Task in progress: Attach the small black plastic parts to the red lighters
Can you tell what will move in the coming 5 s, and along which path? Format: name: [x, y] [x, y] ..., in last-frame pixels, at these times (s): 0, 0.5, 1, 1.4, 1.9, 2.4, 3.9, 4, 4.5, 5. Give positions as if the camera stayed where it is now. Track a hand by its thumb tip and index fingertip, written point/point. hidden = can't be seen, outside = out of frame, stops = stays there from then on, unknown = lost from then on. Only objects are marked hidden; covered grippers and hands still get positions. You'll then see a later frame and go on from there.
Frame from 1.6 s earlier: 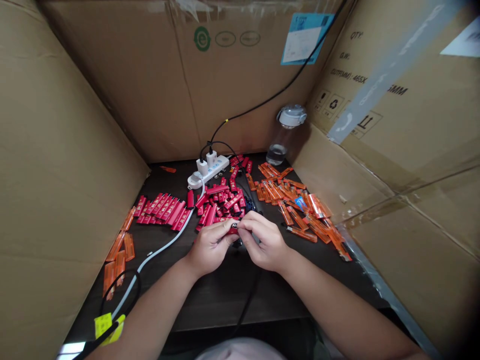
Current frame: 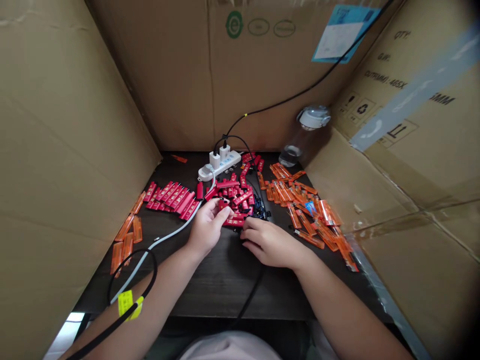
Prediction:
red lighter: [222, 207] [236, 220] [238, 223] [239, 223] [239, 224] [229, 214] hidden hidden [216, 225] [218, 224]
left hand: [232, 207]/[230, 206] [245, 223]/[246, 215] [242, 227]/[250, 216] [244, 228]/[252, 218] [246, 229]/[253, 219] [238, 214]/[239, 220] [226, 207]/[222, 223] [225, 208]/[220, 225] stops
right hand: [245, 243]/[241, 241] [253, 223]/[251, 218] [253, 224]/[244, 218] [252, 225]/[252, 223] [251, 226]/[249, 222] [255, 219]/[252, 215] [274, 213]/[268, 210] [272, 213]/[266, 210] [273, 209]/[262, 200] [256, 197]/[254, 195]

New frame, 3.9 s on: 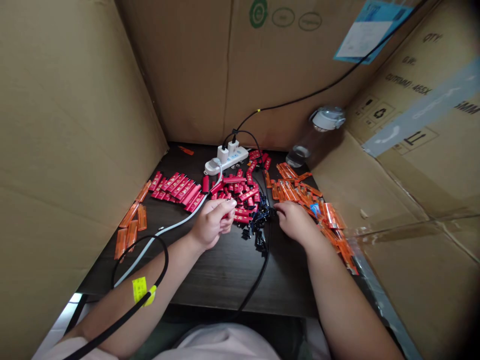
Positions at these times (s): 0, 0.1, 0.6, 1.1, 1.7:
right hand: [279, 211]/[272, 208] [277, 212]/[271, 208] [278, 208]/[267, 198] [262, 195]/[260, 193] [262, 198]/[255, 195]

